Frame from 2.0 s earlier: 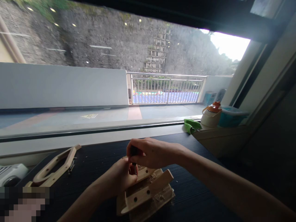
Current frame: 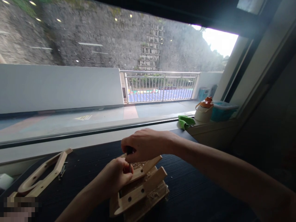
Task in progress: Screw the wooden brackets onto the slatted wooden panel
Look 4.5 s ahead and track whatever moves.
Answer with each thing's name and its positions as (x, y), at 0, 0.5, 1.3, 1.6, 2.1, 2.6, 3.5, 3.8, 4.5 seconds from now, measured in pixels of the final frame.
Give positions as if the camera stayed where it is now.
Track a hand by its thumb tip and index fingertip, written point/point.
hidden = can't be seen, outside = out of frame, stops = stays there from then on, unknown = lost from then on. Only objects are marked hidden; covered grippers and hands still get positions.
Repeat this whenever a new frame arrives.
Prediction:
small black-handled screwdriver: (129, 152) (130, 151) (128, 155) (127, 158) (128, 157) (130, 156) (126, 163) (127, 160) (127, 155)
right hand: (128, 159)/(129, 156) (122, 158)/(130, 152) (129, 159)/(133, 161) (129, 162)/(132, 165) (131, 160)/(128, 159) (129, 163)/(131, 157) (134, 159)/(131, 163) (128, 162)/(130, 160) (127, 159)/(132, 158)

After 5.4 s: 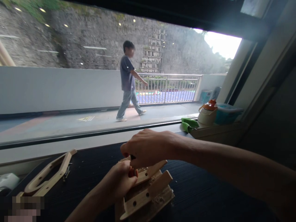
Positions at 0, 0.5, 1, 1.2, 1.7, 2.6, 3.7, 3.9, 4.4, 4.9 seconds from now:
small black-handled screwdriver: (133, 158) (131, 159) (133, 159) (131, 161) (132, 163) (132, 162) (132, 165) (131, 164) (132, 161) (132, 170)
left hand: (132, 179)/(136, 182) (133, 178)/(136, 181) (133, 179)/(137, 183) (134, 178)/(135, 182) (133, 178)/(134, 183) (133, 180)/(134, 182) (128, 182)/(134, 173) (130, 184)/(130, 185) (121, 198)/(132, 172) (116, 199)/(132, 174)
right hand: (133, 165)/(132, 162) (129, 163)/(133, 163) (133, 163)/(133, 163) (131, 165)/(134, 164) (138, 164)/(135, 167) (132, 165)/(135, 165) (138, 164)/(136, 167) (134, 163)/(135, 166) (131, 165)/(132, 165) (129, 165)/(131, 164)

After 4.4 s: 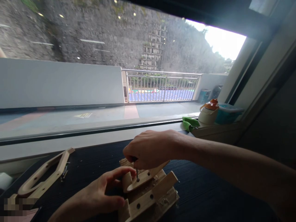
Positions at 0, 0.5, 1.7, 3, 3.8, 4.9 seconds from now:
small black-handled screwdriver: (136, 162) (137, 172) (135, 164) (136, 171) (136, 172) (134, 164)
left hand: (124, 201)/(135, 172) (120, 203)/(135, 175) (126, 182)/(131, 181) (126, 179)/(132, 178) stops

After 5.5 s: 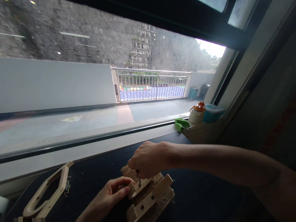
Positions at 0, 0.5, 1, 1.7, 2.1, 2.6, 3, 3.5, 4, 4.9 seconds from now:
small black-handled screwdriver: (138, 175) (139, 178) (139, 176) (139, 178) (139, 181) (139, 177) (138, 176) (139, 176) (139, 177) (140, 173)
right hand: (140, 175)/(140, 174) (143, 175)/(142, 180) (143, 170)/(140, 175) (142, 177)/(141, 180) (140, 177)/(141, 177) (142, 171)/(139, 176) (141, 175)/(139, 176) (141, 174)/(141, 178) (137, 179)/(140, 180) (140, 178)/(141, 175)

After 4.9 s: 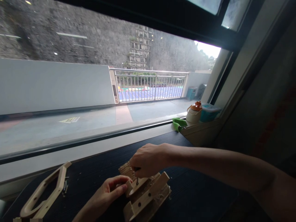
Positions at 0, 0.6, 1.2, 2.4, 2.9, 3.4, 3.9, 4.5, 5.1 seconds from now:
left hand: (129, 185)/(133, 183) (129, 186)/(133, 184) (128, 185)/(133, 183) (129, 185)/(133, 183) outside/(77, 207) outside/(65, 221) (129, 185)/(135, 180) (134, 188)/(135, 188) (134, 184)/(137, 182)

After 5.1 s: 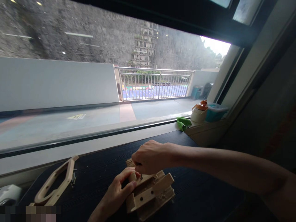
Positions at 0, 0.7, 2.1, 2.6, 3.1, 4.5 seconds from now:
right hand: (138, 170)/(141, 169) (137, 170)/(141, 169) (137, 170)/(140, 168) (142, 167)/(139, 171) (141, 167)/(141, 169) (139, 166)/(142, 163)

